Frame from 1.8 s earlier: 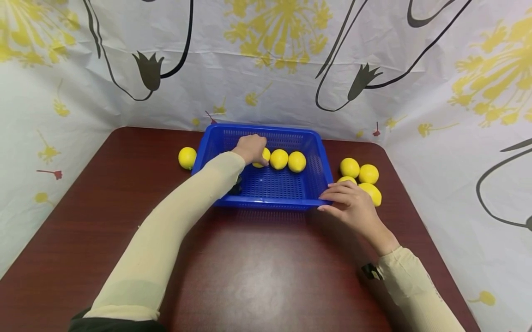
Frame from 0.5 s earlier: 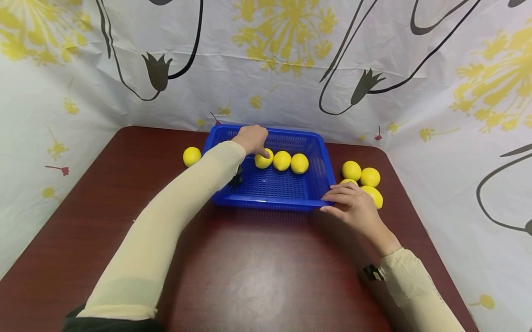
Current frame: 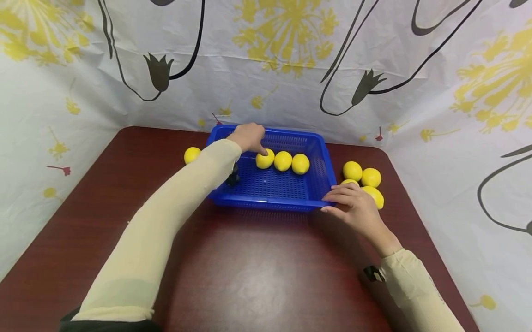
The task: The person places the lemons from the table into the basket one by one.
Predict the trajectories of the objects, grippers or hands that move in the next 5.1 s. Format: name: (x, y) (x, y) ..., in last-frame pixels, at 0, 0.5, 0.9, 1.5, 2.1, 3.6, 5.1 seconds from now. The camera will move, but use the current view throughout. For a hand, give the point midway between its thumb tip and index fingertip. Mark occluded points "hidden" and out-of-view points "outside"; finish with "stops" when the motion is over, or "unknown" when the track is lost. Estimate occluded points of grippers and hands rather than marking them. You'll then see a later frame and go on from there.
left hand: (268, 149) (254, 141) (242, 136) (222, 132) (206, 133) (198, 159) (197, 160)

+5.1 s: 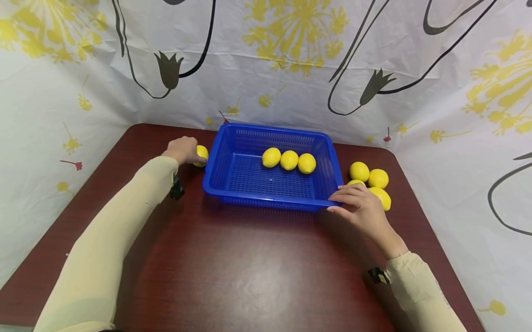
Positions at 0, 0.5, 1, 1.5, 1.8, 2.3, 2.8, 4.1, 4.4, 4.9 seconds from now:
yellow lemon: (199, 156) (198, 149) (196, 136) (198, 129) (204, 125) (217, 123) (234, 126) (252, 142) (256, 146) (257, 150)
left hand: (204, 158) (202, 151) (199, 139) (202, 133) (209, 130) (222, 128) (238, 131) (258, 145) (260, 150) (262, 152)

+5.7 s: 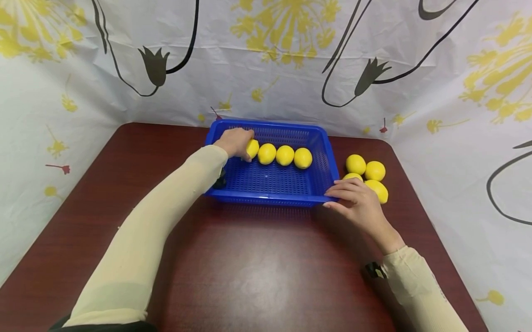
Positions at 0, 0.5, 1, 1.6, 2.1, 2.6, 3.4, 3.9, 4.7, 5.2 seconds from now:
left hand: (256, 151) (255, 152) (255, 152) (256, 151) (256, 141) (250, 137) (234, 147) (224, 173) (212, 193) (212, 192)

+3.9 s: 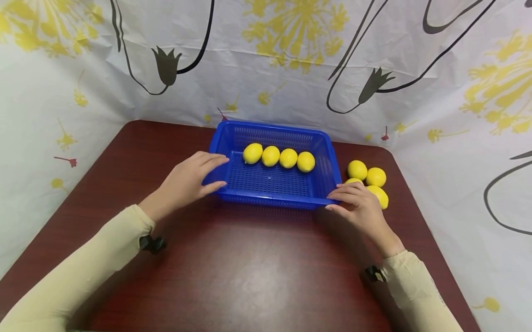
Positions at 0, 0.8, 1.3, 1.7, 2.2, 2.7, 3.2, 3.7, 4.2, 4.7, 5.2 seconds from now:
left hand: (232, 172) (219, 191) stops
right hand: (333, 203) (333, 203) (333, 204) (350, 189) (359, 185) (356, 189) stops

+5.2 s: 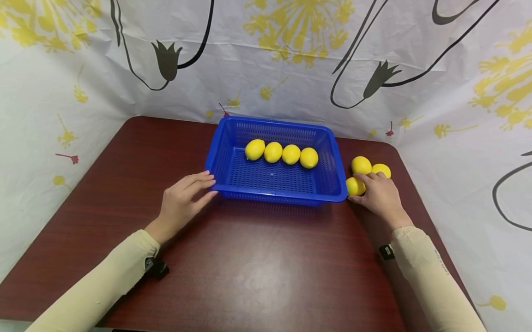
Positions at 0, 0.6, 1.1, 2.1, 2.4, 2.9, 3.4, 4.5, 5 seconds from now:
yellow lemon: (356, 186) (359, 182) (362, 175) (366, 163) (358, 158) (342, 146) (315, 139) (262, 147) (248, 150)
right hand: (357, 186) (362, 182) (367, 175) (370, 164) (363, 159) (344, 148) (319, 141) (263, 149) (249, 151)

